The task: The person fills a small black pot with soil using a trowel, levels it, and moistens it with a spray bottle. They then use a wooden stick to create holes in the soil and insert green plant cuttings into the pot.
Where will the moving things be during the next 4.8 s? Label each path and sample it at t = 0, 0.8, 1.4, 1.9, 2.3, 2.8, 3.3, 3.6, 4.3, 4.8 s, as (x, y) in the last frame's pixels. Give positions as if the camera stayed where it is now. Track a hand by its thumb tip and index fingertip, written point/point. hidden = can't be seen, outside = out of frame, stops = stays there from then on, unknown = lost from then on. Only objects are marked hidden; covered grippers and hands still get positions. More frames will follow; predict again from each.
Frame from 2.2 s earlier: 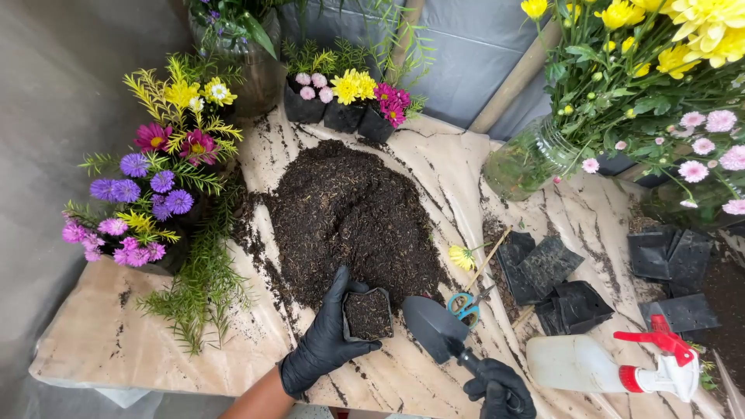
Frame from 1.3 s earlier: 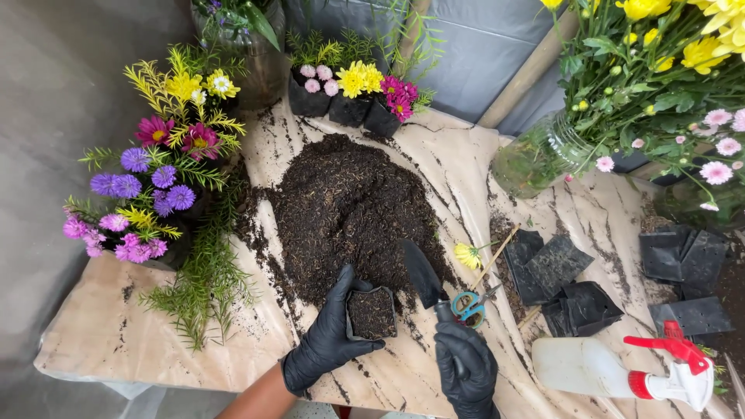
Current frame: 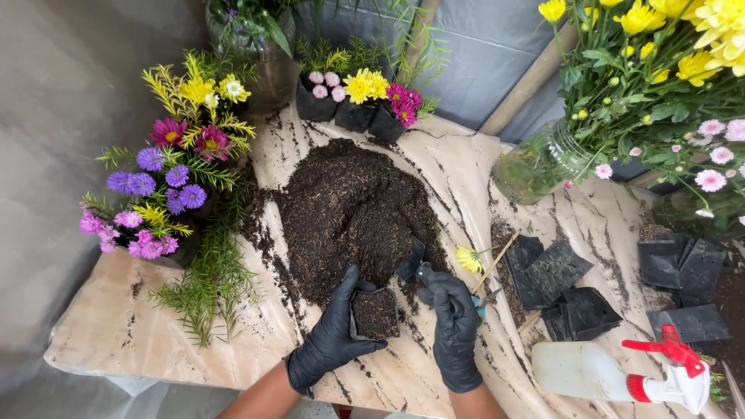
black hand trowel: (419, 268) (476, 344) (462, 337) (459, 341) (460, 337) (460, 341) (460, 341) (460, 342) (438, 307) (442, 342)
right hand: (438, 293)/(433, 287) (540, 367)/(520, 373) (490, 356)/(477, 359) (486, 360)/(473, 367) (487, 359)/(475, 362) (485, 363)/(472, 368) (483, 364)/(473, 371) (485, 364)/(473, 367) (443, 353)/(437, 348) (428, 418)/(437, 415)

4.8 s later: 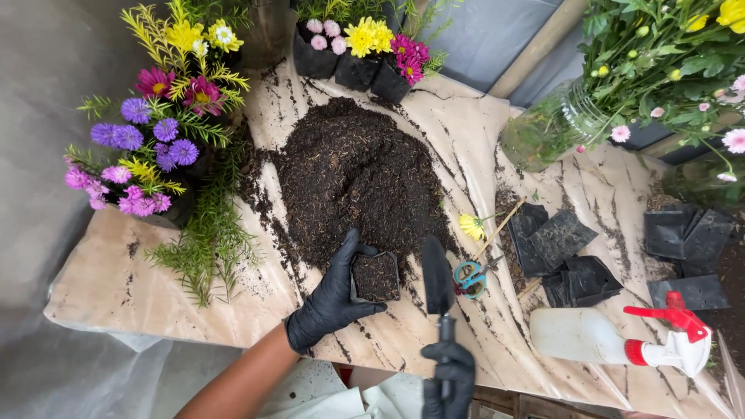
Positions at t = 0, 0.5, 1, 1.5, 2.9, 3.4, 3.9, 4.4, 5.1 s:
black hand trowel: (443, 305) (480, 294) (435, 319) (465, 310) (439, 224) (452, 246) (458, 309) stops
right hand: (427, 377)/(436, 374) (495, 367)/(491, 369) (478, 391)/(474, 387) (540, 339)/(519, 332) (487, 229)/(477, 220) (476, 284)/(479, 274) (500, 362)/(489, 350) (501, 374)/(514, 369) (481, 338)/(474, 328)

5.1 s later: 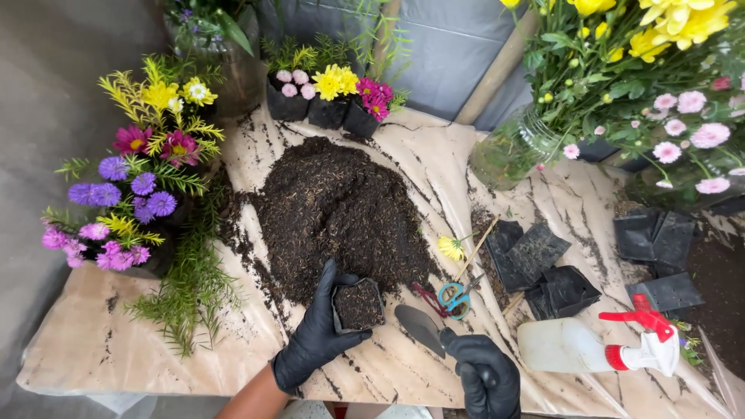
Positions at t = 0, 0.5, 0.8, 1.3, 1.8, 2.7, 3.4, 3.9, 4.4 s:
black hand trowel: (438, 340) (431, 348) (464, 323) (429, 290) (450, 296) (424, 339) (455, 317) (427, 282) (447, 323)
right hand: (462, 362)/(455, 353) (438, 366)/(446, 368) (497, 372)/(486, 366) (454, 315)/(448, 303) (502, 318)/(484, 307) (453, 385)/(452, 383) (479, 360)/(473, 358) (470, 304)/(453, 289) (504, 354)/(495, 342)

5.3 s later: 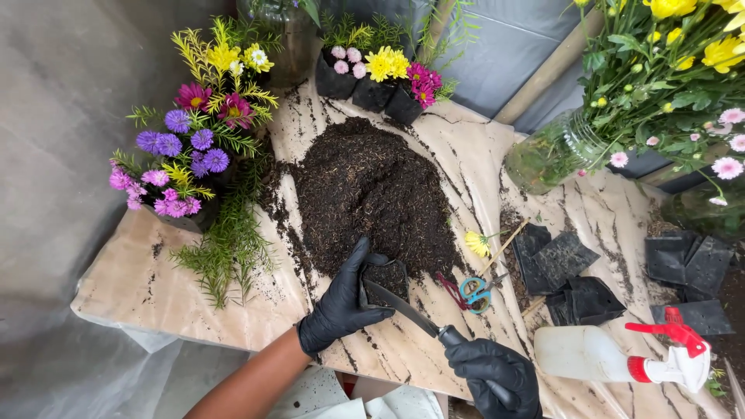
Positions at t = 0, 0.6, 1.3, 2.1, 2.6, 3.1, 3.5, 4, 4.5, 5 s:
black hand trowel: (433, 329) (455, 319) (461, 304) (451, 272) stops
right hand: (471, 382)/(459, 376) (479, 367)/(473, 364) (520, 330)/(497, 323) (426, 327)/(447, 280) (375, 312)/(401, 251) (395, 312)/(413, 260) (395, 315)/(399, 269) (382, 314)/(400, 254) (389, 314)/(412, 248) (375, 308)/(410, 251)

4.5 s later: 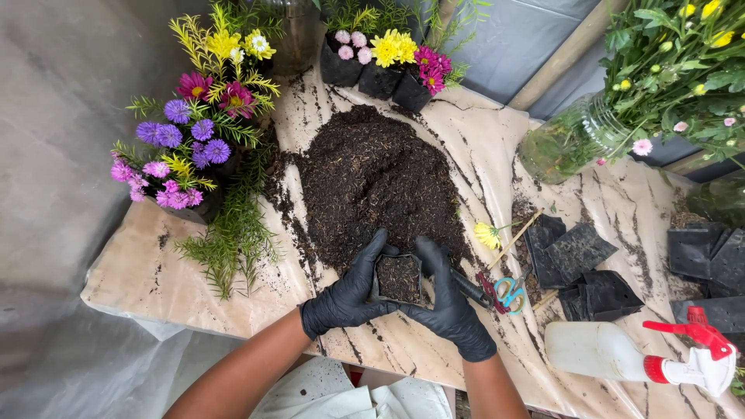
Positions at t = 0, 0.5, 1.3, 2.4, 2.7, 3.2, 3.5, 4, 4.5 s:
right hand: (396, 309)/(420, 242) (381, 302)/(417, 244) (390, 295)/(422, 240) (384, 308)/(426, 244) (390, 293)/(399, 254) (383, 312)/(416, 246) (383, 311)/(417, 247) (381, 305)/(419, 251) (388, 315)/(417, 244)

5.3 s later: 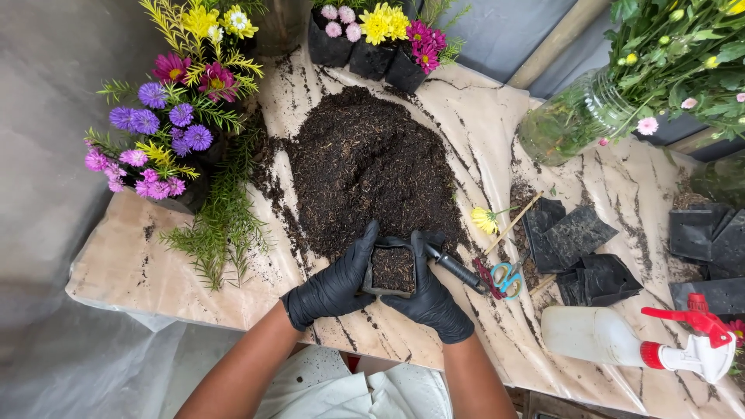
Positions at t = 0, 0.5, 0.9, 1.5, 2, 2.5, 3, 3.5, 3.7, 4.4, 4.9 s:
small black soil-filled pot: (391, 269) (391, 268) (391, 268) (392, 272) (392, 273) (392, 272) (393, 273) (391, 266) (387, 232) (397, 169) (396, 171)
spray bottle with red trigger: (618, 340) (618, 340) (618, 340) (618, 340) (618, 340) (618, 340) (617, 341) (611, 334) (607, 326) (472, 292) (468, 292)
left hand: (378, 295)/(373, 223) (374, 289)/(375, 222) (390, 294)/(371, 219) (397, 300)/(375, 226) (399, 306)/(377, 220) (391, 309)/(378, 224) (387, 305)/(378, 222) (391, 293)/(374, 212) (394, 252)/(362, 173) (385, 186)/(384, 132) (382, 184)/(376, 130)
right hand: (375, 300)/(414, 235) (379, 298)/(414, 235) (377, 298)/(412, 237) (376, 299)/(410, 230) (414, 307)/(395, 276) (700, 379)/(703, 382) (644, 357)/(658, 310) (633, 334)/(688, 290) (630, 322)/(651, 287) (467, 278)/(471, 276) (471, 290)/(471, 247)

